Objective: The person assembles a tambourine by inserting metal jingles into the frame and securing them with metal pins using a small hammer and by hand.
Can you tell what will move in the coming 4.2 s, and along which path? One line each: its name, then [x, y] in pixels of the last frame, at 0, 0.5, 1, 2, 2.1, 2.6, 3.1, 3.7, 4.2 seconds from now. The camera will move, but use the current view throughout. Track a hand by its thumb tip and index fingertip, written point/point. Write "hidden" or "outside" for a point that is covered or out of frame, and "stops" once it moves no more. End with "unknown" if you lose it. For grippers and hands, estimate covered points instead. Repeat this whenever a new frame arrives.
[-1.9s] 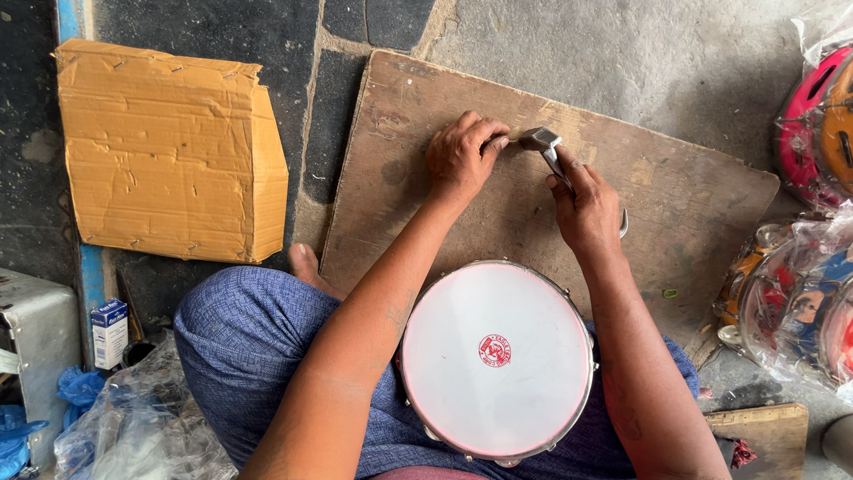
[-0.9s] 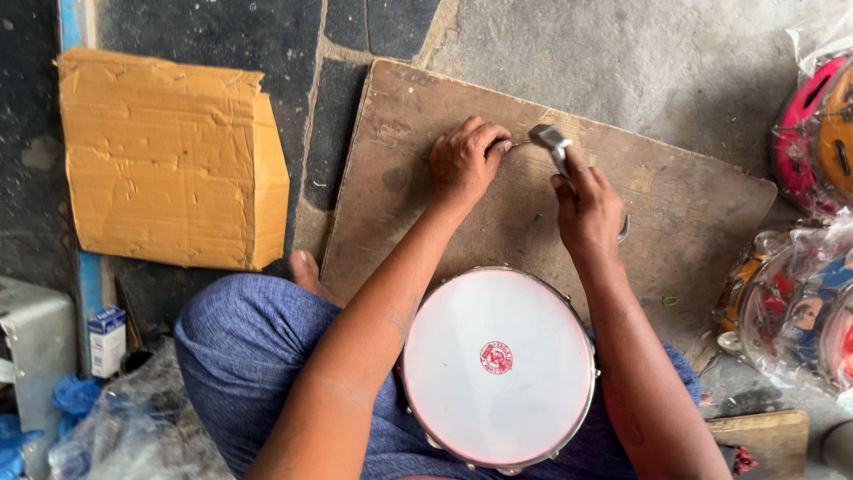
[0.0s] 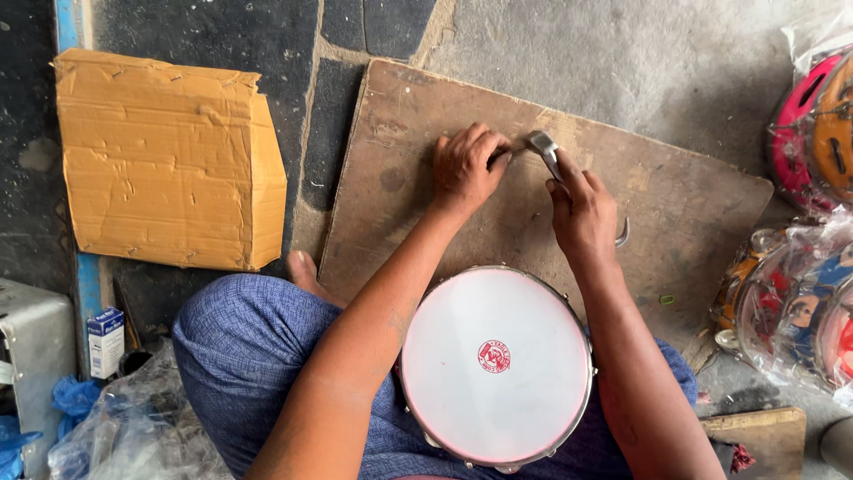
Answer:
small steel hammer: [550, 160] [584, 153] [602, 170] [601, 167] [593, 166] [522, 179] [511, 181] [599, 160] [583, 162]
thin hooked metal pin: [516, 151] [518, 140] [495, 153] [478, 165] [479, 165] [484, 166] [471, 162] [483, 165] [484, 165]
left hand: [507, 152]/[503, 143] [506, 149]/[500, 143] [497, 154]/[493, 152] [464, 165]/[467, 154] [466, 165]/[469, 156] [470, 166]/[472, 157] [469, 167]/[471, 158] [469, 162]/[468, 158] [475, 164]/[470, 154]
right hand: [553, 182]/[562, 148] [578, 183]/[590, 156] [595, 190]/[600, 187] [590, 194]/[598, 180] [584, 194]/[593, 178] [528, 205]/[526, 175] [525, 200]/[521, 170] [594, 187]/[602, 163] [581, 195]/[592, 160]

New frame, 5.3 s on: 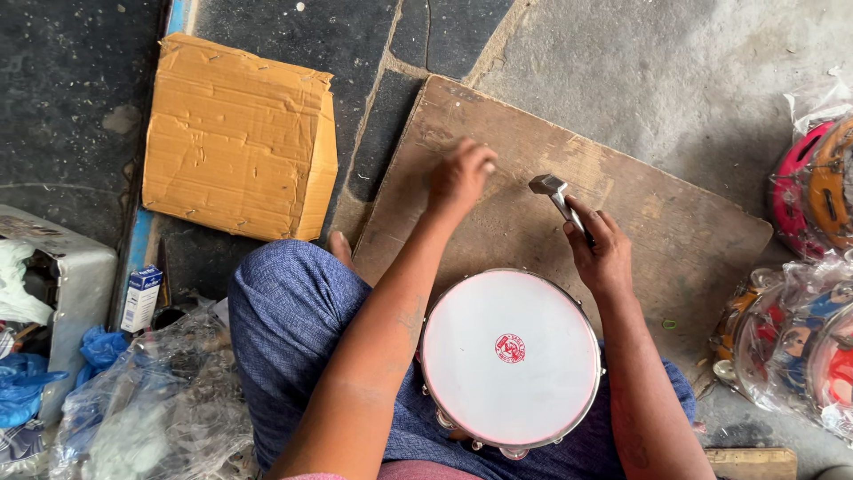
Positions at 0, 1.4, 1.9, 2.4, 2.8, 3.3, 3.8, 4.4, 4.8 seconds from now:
small steel hammer: [561, 203] [483, 140] [623, 226] stops
pink tambourine with white head: [510, 359] [510, 359] [510, 359] [524, 339] [522, 340] [519, 366] [515, 361] [519, 346] [490, 258]
thin hooked metal pin: hidden [433, 133] [529, 263] [667, 426] [628, 432] [574, 441] [568, 432] [525, 331] [491, 250]
left hand: [494, 168]/[495, 161] [431, 150]/[424, 148] [509, 261]/[506, 257] [558, 444]/[556, 401] [536, 417]/[562, 391] [526, 452]/[557, 424] [522, 431]/[561, 416] [524, 401]/[573, 388] [472, 284]/[479, 226]
right hand: [566, 225]/[570, 198] [499, 168]/[496, 138] [559, 299]/[558, 269] [639, 437]/[676, 410] [605, 444]/[615, 416] [565, 450]/[579, 435] [559, 441]/[574, 427] [575, 403]/[588, 395] [573, 287]/[581, 274]

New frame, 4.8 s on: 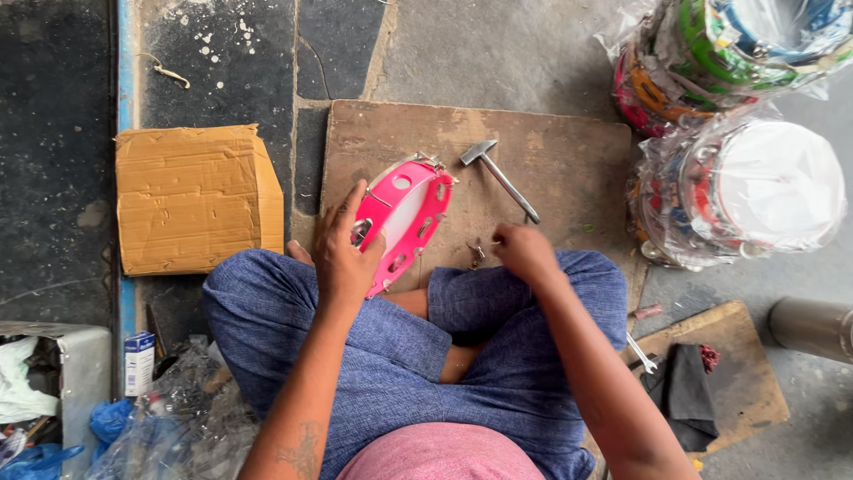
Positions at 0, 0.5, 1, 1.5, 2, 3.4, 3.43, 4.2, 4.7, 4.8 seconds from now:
pink tambourine with white head: [400, 224] [409, 221] [424, 239] [424, 240] [428, 235] [410, 214] [411, 214] [412, 218] stops
thin hooked metal pin: [381, 200] [404, 208] [434, 230] [435, 233] [440, 227] [420, 200] [423, 202] [431, 205] [426, 204] [424, 204]
small metal bracket: [496, 243] [471, 244] [491, 288] [486, 281] [478, 260] [452, 240] [447, 237] [436, 220] [430, 217] [429, 218]
left hand: [381, 235]/[362, 181] [402, 235]/[382, 183] [422, 264]/[417, 210] [420, 267]/[418, 214] [426, 263]/[423, 207] [407, 233]/[398, 176] [409, 235]/[401, 178] [415, 232]/[419, 182] [429, 225]/[411, 178] [432, 228]/[411, 178]
right hand: [495, 246]/[497, 235] [475, 257]/[477, 252] [506, 285]/[499, 279] [505, 282]/[498, 279] [489, 261]/[484, 252] [458, 245]/[461, 236] [456, 243]/[457, 234] [442, 222]/[447, 214] [442, 217]/[435, 210] [441, 217]/[434, 210]

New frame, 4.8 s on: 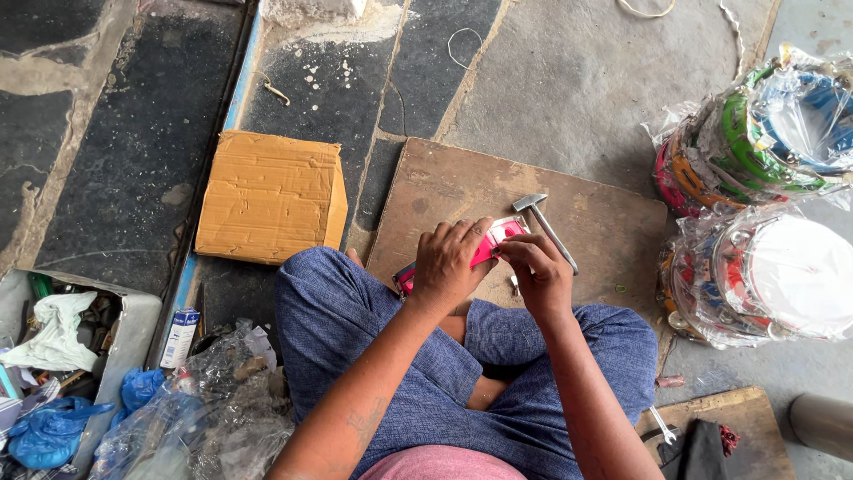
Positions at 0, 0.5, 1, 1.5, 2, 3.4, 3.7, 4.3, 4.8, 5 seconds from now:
small metal bracket: [496, 251] [498, 249] [495, 249] [494, 245] [494, 243] [492, 232] stops
right hand: [506, 252]/[503, 243] [508, 254]/[506, 245] [503, 252]/[504, 240] [500, 251]/[500, 237] [502, 240]/[504, 229] [491, 233]/[500, 237] [492, 232]/[498, 238] [492, 235]/[500, 243] stops

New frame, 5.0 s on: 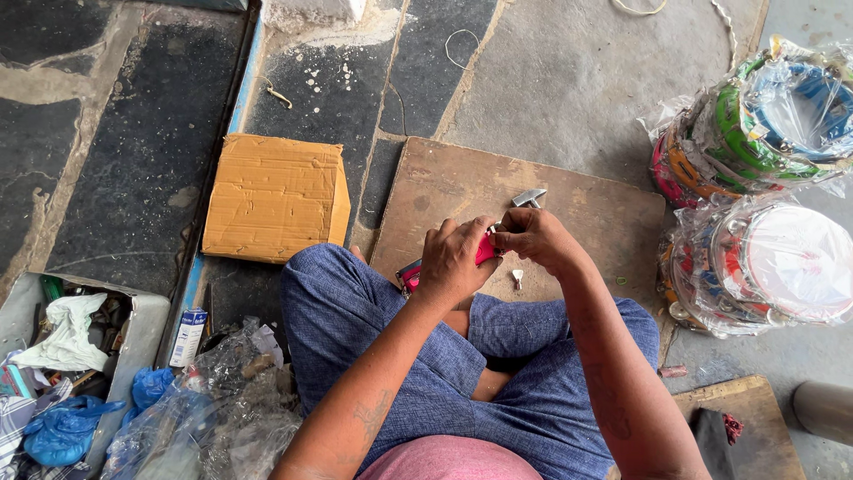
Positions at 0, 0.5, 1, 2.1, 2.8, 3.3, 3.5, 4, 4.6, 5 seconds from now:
pink tambourine with white head: [464, 253] [462, 251] [463, 245] [479, 240] [481, 236] [475, 236] stops
left hand: [498, 260]/[491, 218] [498, 258]/[488, 216] [495, 257]/[482, 211] [493, 254]/[483, 210] [497, 244]/[482, 203] [493, 242]/[477, 204] stops
right hand: [493, 238]/[503, 243] [493, 237]/[504, 244] [496, 247]/[495, 234] [543, 255]/[545, 250] [513, 247]/[516, 240] [502, 242]/[507, 237] [499, 242]/[506, 238] [500, 241]/[506, 238] [499, 233]/[505, 235] [497, 228]/[510, 235]

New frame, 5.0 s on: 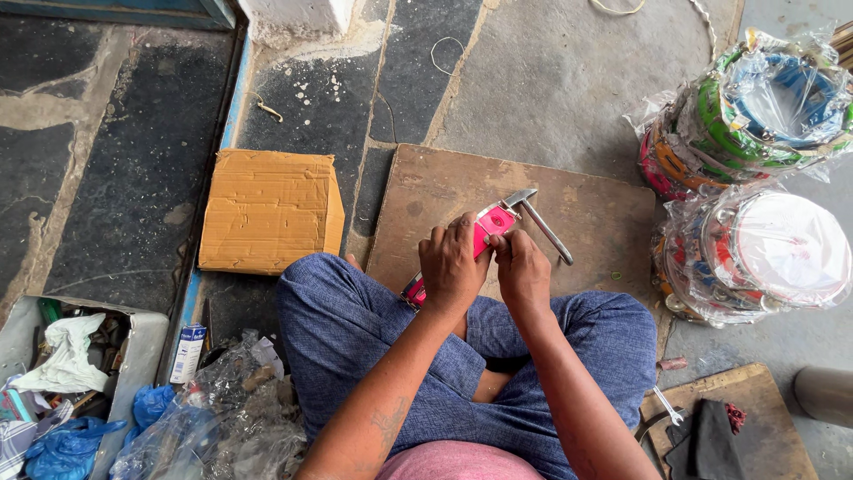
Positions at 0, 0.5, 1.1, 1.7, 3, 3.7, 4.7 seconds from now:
pink tambourine with white head: [467, 245] [472, 245] [498, 244] [508, 268] [520, 267] [514, 268] [497, 271]
thin hooked metal pin: [481, 227] hidden hidden [529, 260] [527, 262] hidden [517, 260]
left hand: [490, 245]/[471, 213] [493, 246]/[476, 214] [509, 255]/[498, 215] [524, 273]/[524, 237] [519, 278]/[525, 240] [519, 277]/[522, 239] [513, 278]/[511, 240]
right hand: [494, 235]/[507, 241] [501, 239]/[514, 246] [520, 243]/[530, 244] [541, 264]/[535, 275] [536, 273]/[537, 281] [530, 269]/[520, 277] [520, 277]/[527, 281]

